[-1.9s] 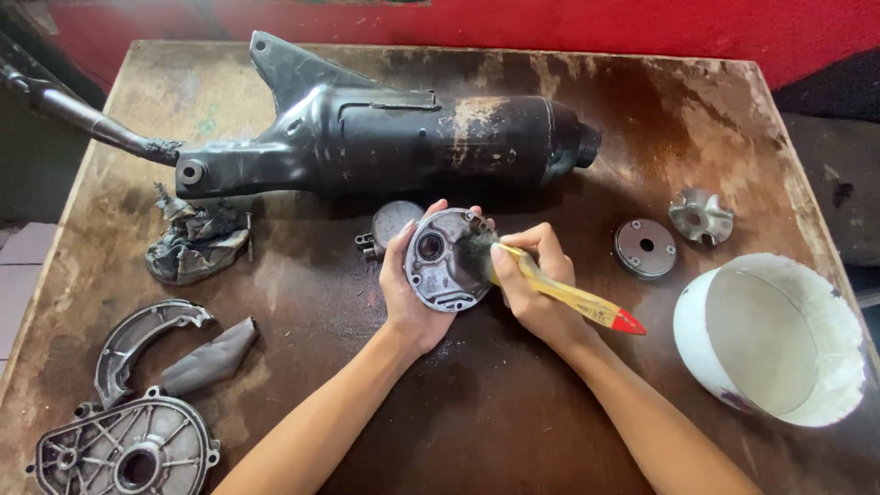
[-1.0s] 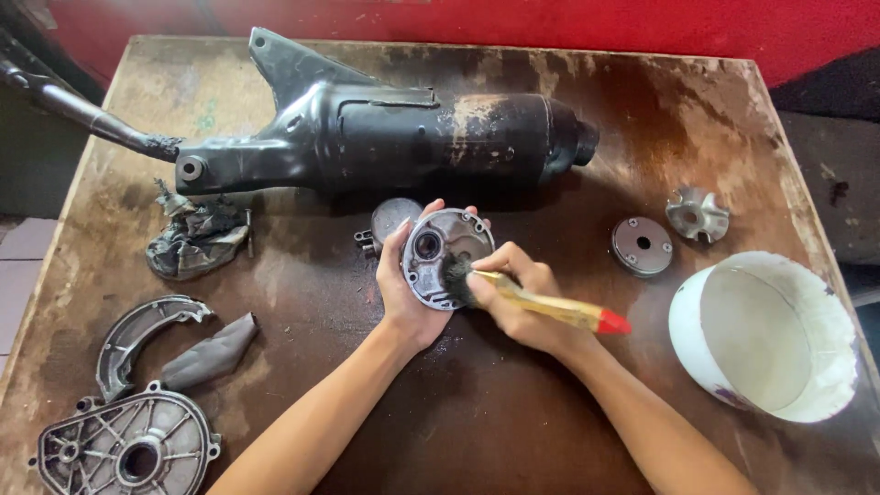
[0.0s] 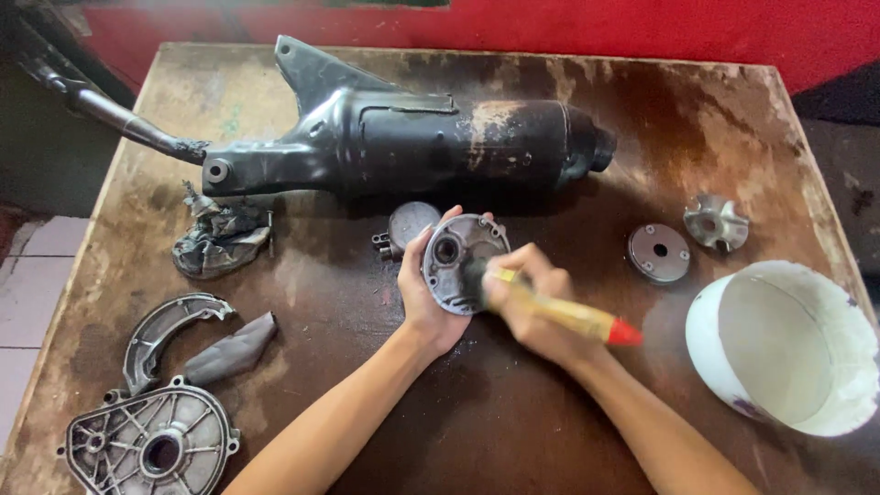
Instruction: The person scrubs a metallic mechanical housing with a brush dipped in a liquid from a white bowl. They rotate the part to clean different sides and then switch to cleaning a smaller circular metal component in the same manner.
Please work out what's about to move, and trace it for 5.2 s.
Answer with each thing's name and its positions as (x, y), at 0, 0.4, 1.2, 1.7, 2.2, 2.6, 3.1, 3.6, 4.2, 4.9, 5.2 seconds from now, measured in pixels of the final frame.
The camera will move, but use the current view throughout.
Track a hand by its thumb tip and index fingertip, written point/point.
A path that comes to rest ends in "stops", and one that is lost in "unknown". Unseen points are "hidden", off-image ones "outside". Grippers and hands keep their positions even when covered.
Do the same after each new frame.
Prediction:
yellow brush with red tip: (550, 308) (564, 284) (564, 283) (557, 290) (546, 323) (553, 297) (562, 289) (562, 283) (550, 294) (563, 284) (559, 293)
left hand: (424, 229)/(464, 206) (423, 229)/(463, 207) (424, 225)/(464, 203) (425, 219)/(471, 198) (443, 232)/(486, 206) (448, 232)/(486, 206) (441, 231)/(475, 204) (427, 230)/(460, 200) (419, 228)/(455, 199) (424, 235)/(459, 206) (423, 231)/(462, 203)
right hand: (500, 271)/(503, 262) (502, 265)/(505, 257) (501, 262)/(503, 254) (494, 265)/(496, 256) (485, 290)/(485, 277) (491, 272)/(495, 258) (501, 258)/(505, 240) (499, 267)/(500, 257) (494, 275)/(495, 267) (502, 269)/(501, 265) (502, 266)/(503, 261)

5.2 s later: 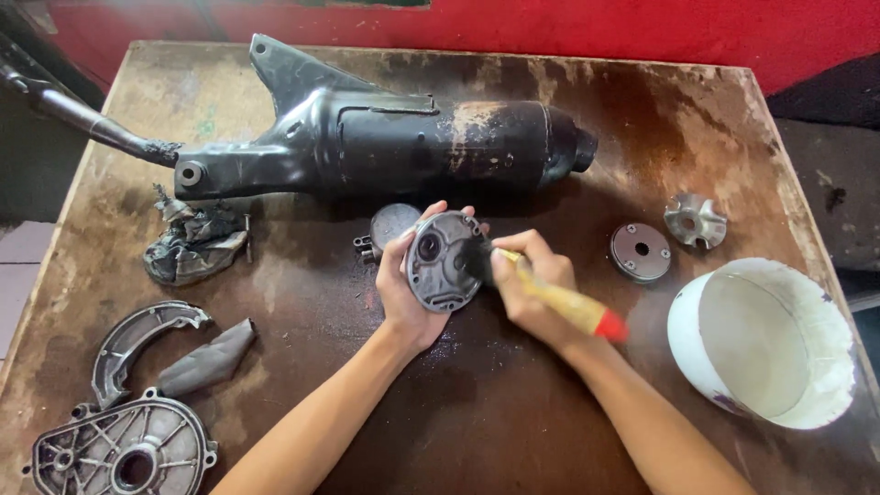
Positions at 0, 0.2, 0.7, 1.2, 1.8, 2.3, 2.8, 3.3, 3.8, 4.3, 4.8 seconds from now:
yellow brush with red tip: (545, 292) (546, 279) (537, 305) (527, 317) (546, 292) (528, 306) (511, 318) (527, 319) (525, 320) (536, 294) (539, 290)
right hand: (487, 265)/(488, 260) (488, 268)/(488, 260) (482, 277)/(483, 266) (481, 280)/(481, 270) (488, 270)/(489, 260) (475, 273)/(474, 258) (467, 273)/(470, 255) (481, 280)/(482, 270) (477, 276)/(477, 262) (485, 269)/(483, 256) (480, 268)/(479, 257)

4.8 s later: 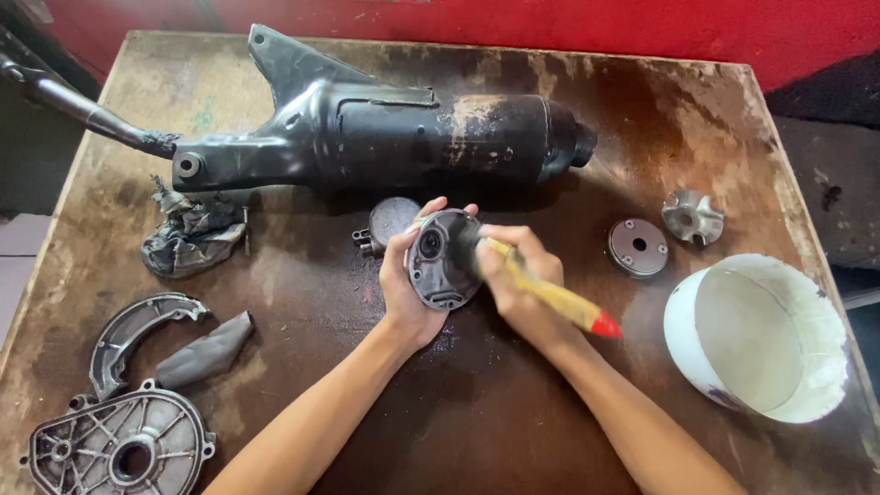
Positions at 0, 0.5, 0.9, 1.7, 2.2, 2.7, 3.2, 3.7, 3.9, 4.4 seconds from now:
yellow brush with red tip: (536, 286) (535, 294) (507, 332) (522, 325) (524, 309) (539, 285) (544, 286) (550, 276) (549, 275) (548, 282)
right hand: (478, 265)/(477, 253) (469, 274)/(472, 251) (455, 291)/(455, 268) (473, 283)/(472, 264) (475, 274)/(473, 258) (486, 260)/(484, 250) (487, 263)/(483, 255) (494, 253)/(493, 248) (491, 260)/(494, 256) (491, 267)/(498, 261)

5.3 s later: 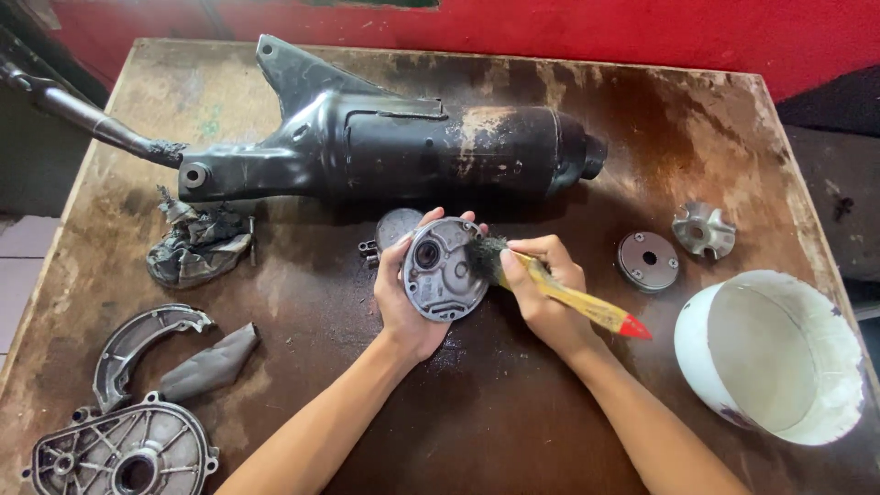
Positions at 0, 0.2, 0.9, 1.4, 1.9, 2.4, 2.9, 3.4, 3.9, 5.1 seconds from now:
yellow brush with red tip: (558, 290) (541, 305) (537, 306) (549, 293) (551, 290) (535, 315) (524, 322) (523, 324) (532, 304) (538, 300)
left hand: (404, 237)/(444, 206) (402, 237)/(443, 209) (403, 233)/(446, 207) (416, 235)/(454, 206) (421, 238)/(458, 211) (422, 241)/(462, 215) (420, 239)/(456, 212) (415, 237)/(453, 208) (417, 233)/(455, 206) (430, 247)/(461, 209)
right hand: (499, 266)/(503, 260) (484, 284)/(489, 273) (482, 276)/(492, 259) (486, 267)/(496, 256) (485, 268)/(486, 253) (473, 283)/(479, 267) (474, 291)/(473, 280) (472, 279)/(474, 264) (477, 271)/(480, 257) (484, 269)/(474, 261)

